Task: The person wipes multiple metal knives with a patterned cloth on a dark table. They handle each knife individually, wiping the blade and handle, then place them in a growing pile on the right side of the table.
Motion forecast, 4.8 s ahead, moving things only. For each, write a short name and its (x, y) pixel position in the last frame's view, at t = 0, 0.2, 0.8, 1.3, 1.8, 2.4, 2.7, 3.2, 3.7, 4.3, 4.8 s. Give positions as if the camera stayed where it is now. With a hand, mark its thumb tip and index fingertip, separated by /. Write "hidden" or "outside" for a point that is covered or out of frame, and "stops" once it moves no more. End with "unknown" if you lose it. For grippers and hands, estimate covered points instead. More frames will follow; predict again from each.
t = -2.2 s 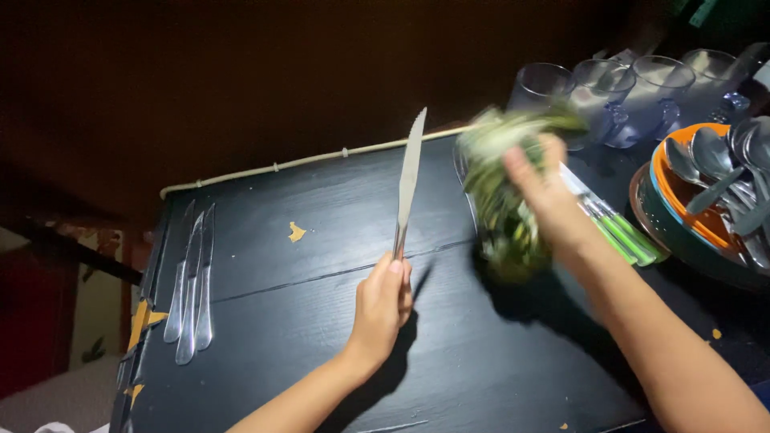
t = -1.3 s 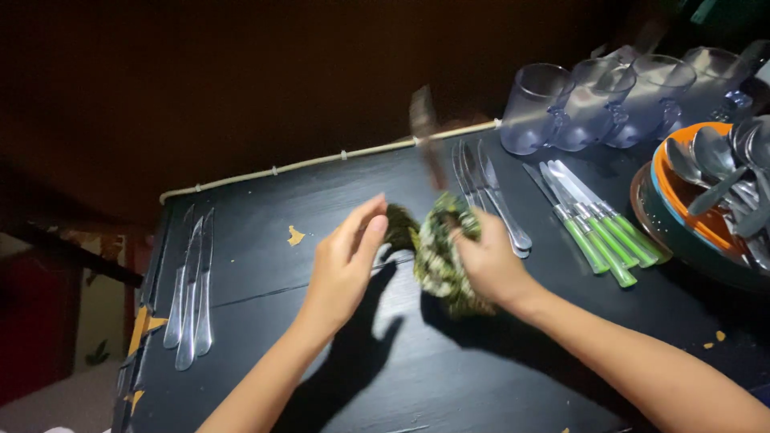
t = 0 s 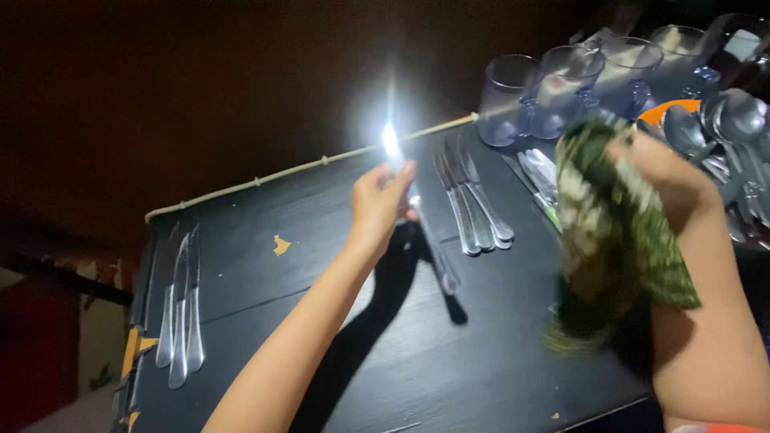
green patterned cloth: (608, 235) (605, 190) (558, 181) (433, 317) (430, 328) (391, 225) (379, 256) (381, 263) (398, 230) (405, 257) (402, 329)
steel table knife: (419, 210) (458, 184) (462, 201) (452, 203) stops
steel table knife: (194, 298) (194, 298) (194, 298) (212, 298) (228, 297) (362, 254) (398, 240) (403, 243) (409, 241) (409, 214) (335, 242)
left hand: (413, 164)/(403, 190) (451, 146)/(441, 147) (458, 155)/(437, 152) (228, 276)/(199, 269) (231, 304)/(215, 312) (364, 259)/(378, 260) (407, 282)/(416, 290) (397, 289)/(409, 292) (406, 276)/(418, 289) (388, 245)/(371, 253) (304, 196)/(323, 186)
right hand: (590, 143)/(582, 141) (601, 106)/(579, 113) (568, 105)/(563, 121) (407, 271)/(401, 277) (406, 281)/(398, 276) (399, 213)/(385, 206) (406, 231)/(399, 197) (396, 237)/(396, 243) (410, 187)/(413, 195) (404, 232)/(398, 223) (393, 289)/(376, 284)

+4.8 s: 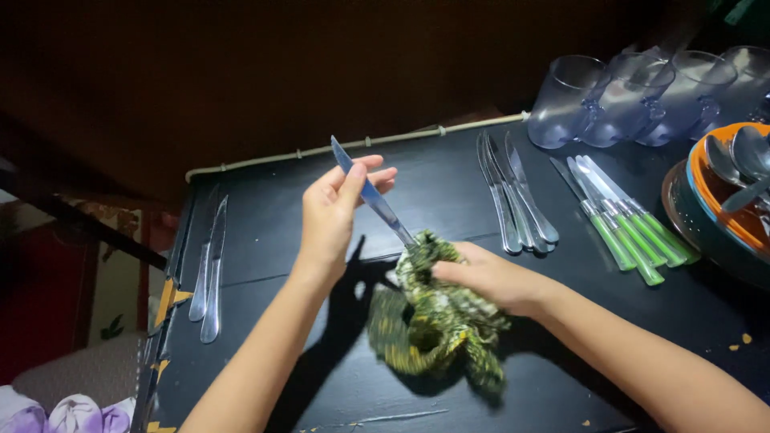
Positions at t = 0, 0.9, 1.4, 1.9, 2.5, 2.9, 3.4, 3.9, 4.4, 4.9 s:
green patterned cloth: (436, 310) (437, 275) (458, 235) (528, 195) (653, 194) (616, 200) (526, 253) (497, 246) (450, 244) (453, 226)
steel table knife: (387, 213) (403, 197) (469, 222) (498, 237) (495, 183) (490, 192) hidden hidden hidden (486, 189)
steel table knife: (215, 268) (215, 268) (215, 268) (215, 268) (215, 268) (215, 268) (207, 253) (260, 266) (463, 226) (454, 214)
left hand: (361, 163)/(378, 157) (403, 206)/(421, 196) (449, 252)/(445, 246) (473, 264)/(470, 256) (486, 172)/(477, 170) (490, 180)/(476, 169) (219, 264)/(190, 269) (254, 291)/(248, 294) (438, 278)/(434, 289) (433, 258)/(428, 270)
right hand: (432, 270)/(413, 263) (461, 207)/(452, 241) (453, 192)/(451, 203) (545, 137)/(539, 148) (661, 117)/(634, 130) (615, 133)/(593, 144) (504, 209)/(534, 225) (497, 190)/(471, 192) (458, 226)/(454, 233) (461, 200)/(454, 201)

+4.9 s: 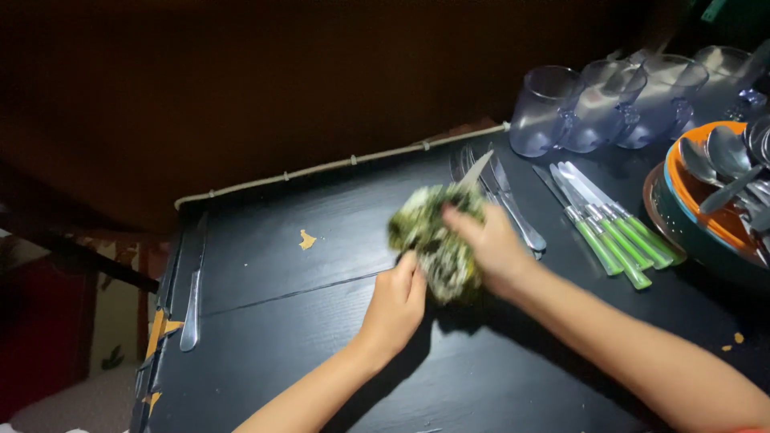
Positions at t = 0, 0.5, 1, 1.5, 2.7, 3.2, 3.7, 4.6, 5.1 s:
green patterned cloth: (436, 238) (421, 250) (421, 281) (442, 321) (561, 171) (638, 176) (607, 185) (419, 290) (471, 229)
steel table knife: (436, 226) (433, 223) (400, 231) (392, 235) (463, 252) (468, 198) (463, 206) stops
steel table knife: (195, 279) (195, 279) (195, 279) (195, 279) (195, 279) (195, 279) (195, 279) (229, 272) (469, 219)
left hand: (419, 271)/(414, 284) (441, 297)/(428, 295) (393, 204)/(409, 201) (355, 197)/(373, 189) (447, 300)/(453, 292) (470, 196)/(462, 190) (451, 201)/(442, 184) (238, 278)/(223, 286) (445, 268)/(450, 283)
right hand: (441, 213)/(435, 213) (415, 247)/(413, 239) (402, 260)/(397, 265) (427, 258)/(423, 268) (615, 111)/(600, 119) (691, 90)/(655, 107) (642, 108)/(601, 118) (439, 315)/(414, 291) (462, 206)/(461, 195)

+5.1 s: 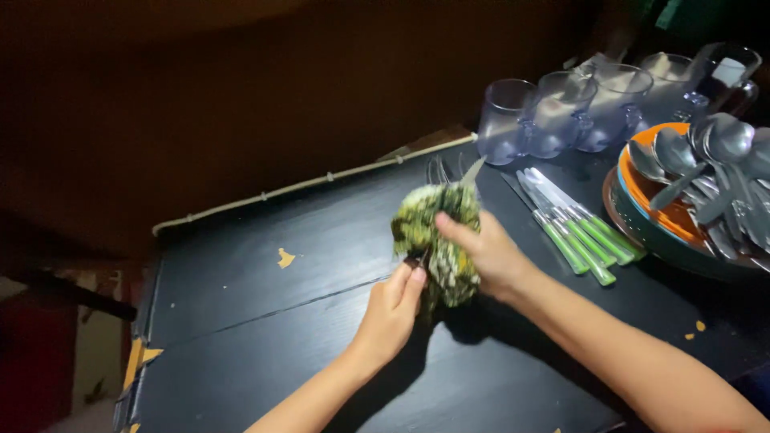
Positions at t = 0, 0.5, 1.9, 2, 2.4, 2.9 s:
green patterned cloth: (439, 238) (455, 205) (424, 278) (420, 283) (457, 309) (498, 339)
steel table knife: (438, 229) (433, 236) (397, 199) (390, 208) (430, 201) (462, 188)
left hand: (417, 277)/(424, 291) (411, 273)/(415, 294) (394, 157)/(408, 157) (366, 152)/(384, 146) (421, 158)/(434, 159) (458, 138)/(456, 146)
right hand: (427, 216)/(429, 206) (464, 168)/(460, 177) (415, 247)/(422, 242) (410, 254)/(421, 260) (450, 243)/(462, 267) (522, 305)/(546, 306)

